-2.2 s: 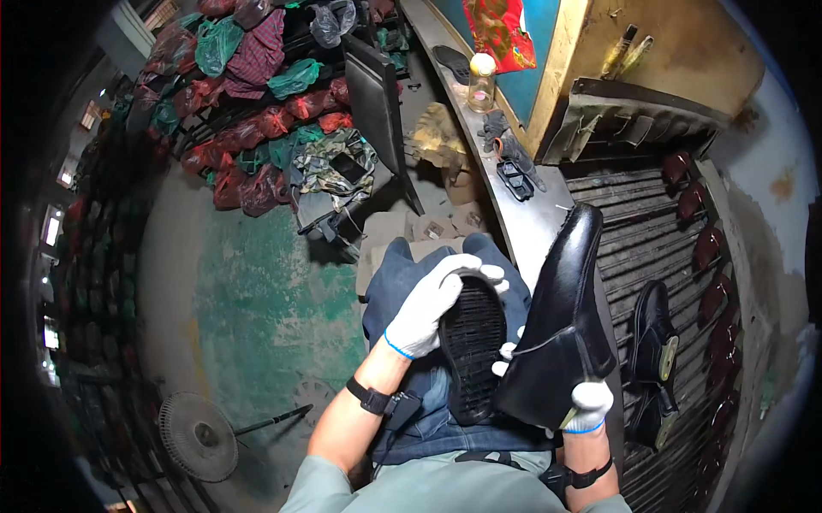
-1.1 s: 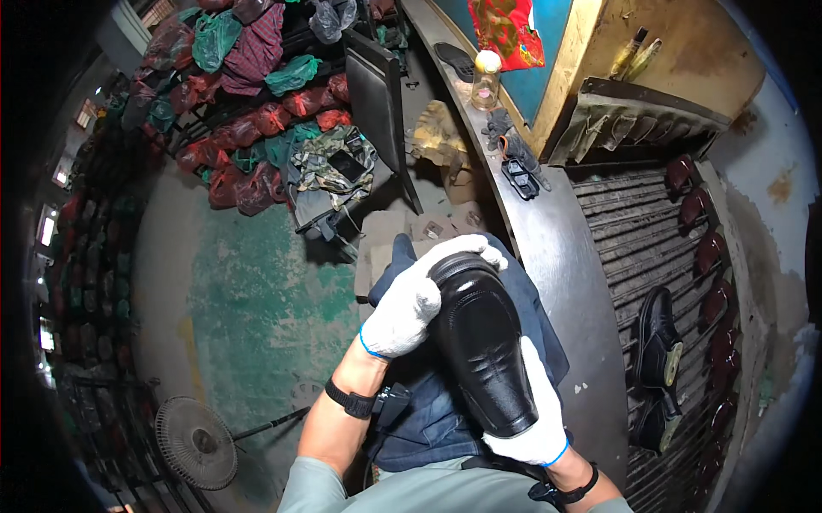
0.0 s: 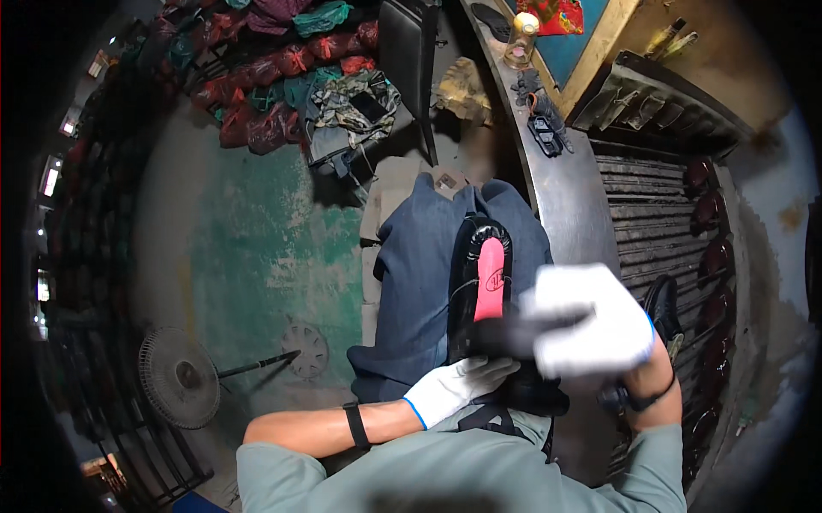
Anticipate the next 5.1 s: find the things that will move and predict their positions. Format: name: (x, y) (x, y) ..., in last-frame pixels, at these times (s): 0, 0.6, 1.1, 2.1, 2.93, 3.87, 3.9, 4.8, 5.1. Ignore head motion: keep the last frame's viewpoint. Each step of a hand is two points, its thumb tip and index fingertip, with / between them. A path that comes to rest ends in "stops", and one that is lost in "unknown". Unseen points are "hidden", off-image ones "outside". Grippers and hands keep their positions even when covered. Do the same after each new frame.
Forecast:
black leather shoe upper on a last: (480, 282) (483, 289) (470, 282) (481, 344) (447, 346) (428, 345) (427, 343) (513, 301) (568, 286)
black rubber sole: (511, 336) (508, 327) (486, 276) (457, 338) (446, 293) (425, 276) (425, 271) (495, 288) (576, 256)
left hand: (477, 381)/(502, 365) (478, 343)/(484, 296) (454, 279)/(432, 248) (464, 367)/(466, 308) (444, 348)/(437, 268) (418, 308)/(414, 251) (419, 304)/(416, 249) (460, 213)/(471, 199) (571, 321)/(561, 286)
right hand: (540, 360)/(520, 327) (524, 367)/(511, 314) (499, 277)/(506, 246) (524, 366)/(487, 343) (448, 386)/(495, 261) (441, 324)/(446, 244) (436, 332)/(448, 243) (559, 355)/(540, 291) (606, 332)/(590, 294)

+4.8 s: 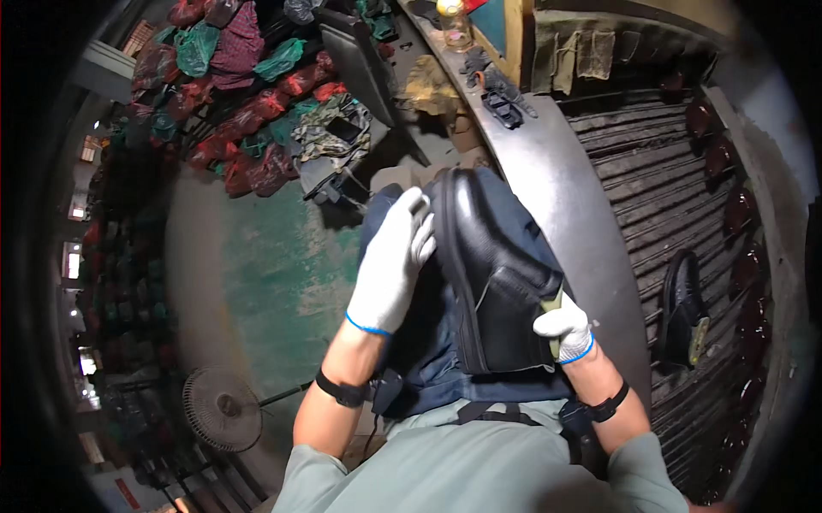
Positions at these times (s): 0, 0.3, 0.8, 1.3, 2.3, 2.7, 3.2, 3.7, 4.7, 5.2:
black leather shoe upper on a last: (501, 282) (566, 250) (668, 240) (677, 262) stops
black rubber sole: (453, 276) (530, 228) (650, 246) (650, 251) (649, 266) stops
black leather shoe upper on a last: hidden hidden hidden (566, 103) (549, 228) (571, 250) (511, 245) (460, 281) (430, 234) (467, 278)
black rubber sole: hidden hidden hidden hidden (493, 287) (444, 303) (398, 227) (383, 213) (424, 213) (500, 350)
left hand: (401, 216)/(417, 199) (547, 291)/(535, 257) (533, 286)/(538, 247) (514, 234)/(513, 204) (485, 224)/(481, 206) (449, 272)/(461, 223) (358, 183)/(413, 152) (347, 222)/(428, 165) (455, 353)/(495, 305) (478, 375)/(497, 355)
right hand: (538, 329)/(509, 267) (596, 293)/(573, 257) (665, 235)/(684, 206) (569, 90)/(585, 85) (556, 309)/(583, 232) (627, 300)/(546, 237) (504, 359)/(548, 245) (473, 370)/(501, 280) (464, 303)/(464, 207) (486, 371)/(462, 336)

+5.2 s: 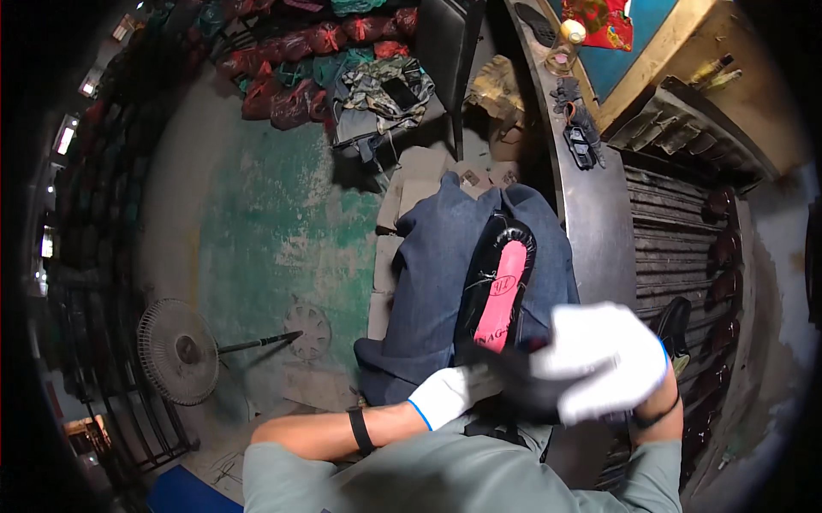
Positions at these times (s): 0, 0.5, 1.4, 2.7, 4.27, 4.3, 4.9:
black leather shoe upper on a last: (497, 292) (500, 286) (499, 279) (455, 331) (664, 336) stops
black rubber sole: (529, 378) (517, 352) (495, 319) (501, 342) hidden hidden hidden
left hand: (477, 390)/(502, 376) (492, 351)/(508, 300) (533, 357)/(487, 264) (447, 276)/(493, 285) (541, 260)/(541, 257) (542, 259)/(542, 256) (534, 247)/(540, 232)
right hand: (555, 406)/(540, 366) (533, 377)/(520, 318) (513, 341)/(545, 298) (506, 291)/(513, 263) (664, 237)/(689, 221) (655, 209)/(680, 202) (648, 178)/(651, 178)

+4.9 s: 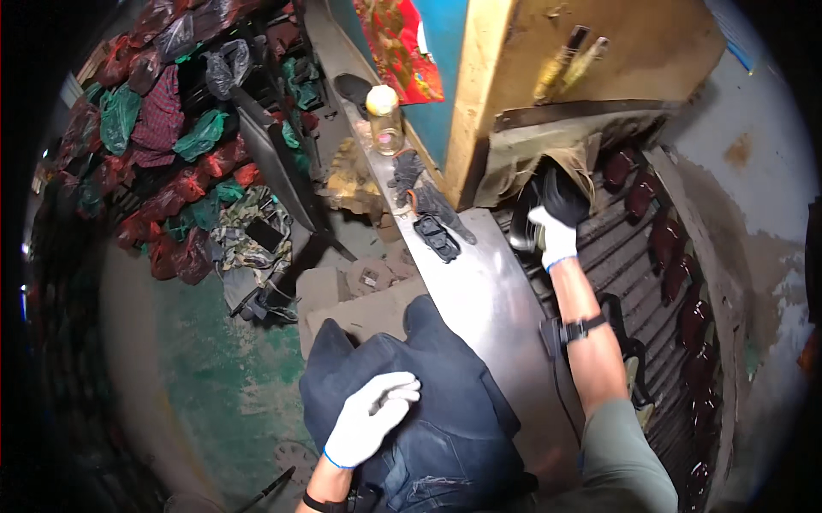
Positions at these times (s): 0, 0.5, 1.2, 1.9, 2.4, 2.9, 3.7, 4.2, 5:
black leather shoe upper on a last: (529, 221) (526, 401) (465, 462) (408, 474) (396, 474) (403, 465) (393, 449) (382, 427) (376, 505)
black rubber sole: (563, 192) (469, 467) outside (329, 508) (315, 499) (390, 457) (428, 494) (402, 455) outside
left hand: (406, 403)/(411, 379) (455, 401)/(447, 390) (356, 446)/(381, 399) (322, 483)/(377, 392) (318, 490)/(380, 395) outside/(454, 511) (432, 506)/(433, 490) (404, 474)/(372, 444) outside/(356, 507)
right hand: (528, 216)/(531, 211) (524, 452)/(563, 390) outside/(500, 429) (430, 510)/(448, 466) (423, 506)/(429, 468) (447, 464)/(430, 379) outside/(424, 502) (429, 470)/(431, 431) outside/(431, 503)

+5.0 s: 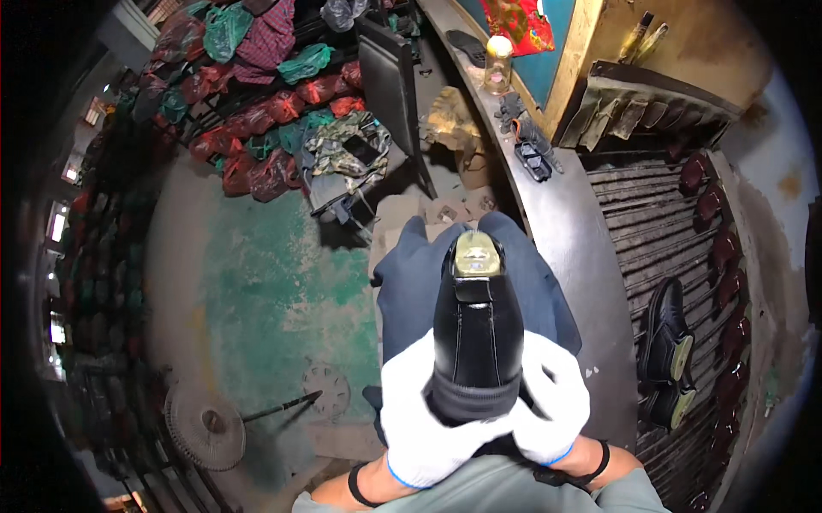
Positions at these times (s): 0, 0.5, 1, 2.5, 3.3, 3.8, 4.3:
black leather shoe upper on a last: (477, 323) (515, 343) (496, 343) (597, 308) (661, 298) stops
black rubber sole: (474, 398) (470, 331) (452, 309) (578, 321) (644, 300) stops
black leather shoe upper on a last: hidden hidden hidden hidden hidden (596, 174) (603, 313)
black rubber sole: hidden hidden hidden hidden hidden (623, 160) (569, 297)
left hand: (514, 425)/(444, 341) (511, 422)/(526, 385) (453, 323)/(450, 291) (561, 343)/(556, 310) (601, 297)/(599, 270) (535, 267)/(541, 246) (581, 255)/(569, 231)
right hand: (511, 391)/(516, 359) (554, 349)/(515, 341) (523, 423)/(523, 334) (626, 334)/(641, 298) (600, 218)/(638, 202) (604, 150)/(609, 146) (575, 369)/(623, 304)

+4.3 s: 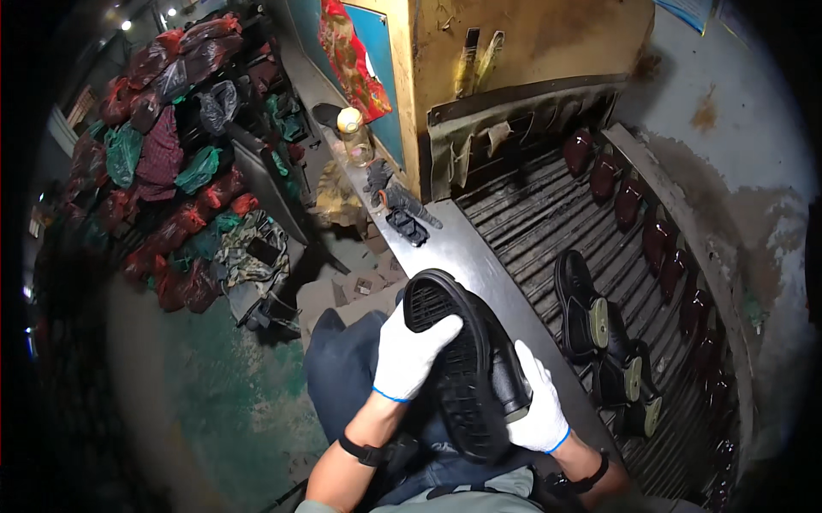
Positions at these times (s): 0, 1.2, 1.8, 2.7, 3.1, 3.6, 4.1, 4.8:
black leather shoe upper on a last: (503, 359) (408, 405) (408, 412) (392, 403) (361, 385) (405, 385) (358, 397) (361, 367)
black rubber sole: (456, 363) (324, 391) (324, 394) (316, 381) (348, 366) (432, 431) (399, 449) (374, 397)
left hand: (453, 322)/(440, 298) (306, 384)/(322, 314) (301, 389)/(335, 322) (306, 411)/(346, 322) (389, 469)/(404, 430) (445, 464)/(459, 444) (394, 465)/(375, 430) (377, 414)/(356, 398)
right hand: (493, 417)/(523, 344) (437, 479)/(446, 392) (437, 477)/(441, 404) (420, 467)/(422, 392) (405, 428)/(386, 355) (427, 464)/(402, 441) (424, 474)/(386, 441) (395, 414)/(388, 370)

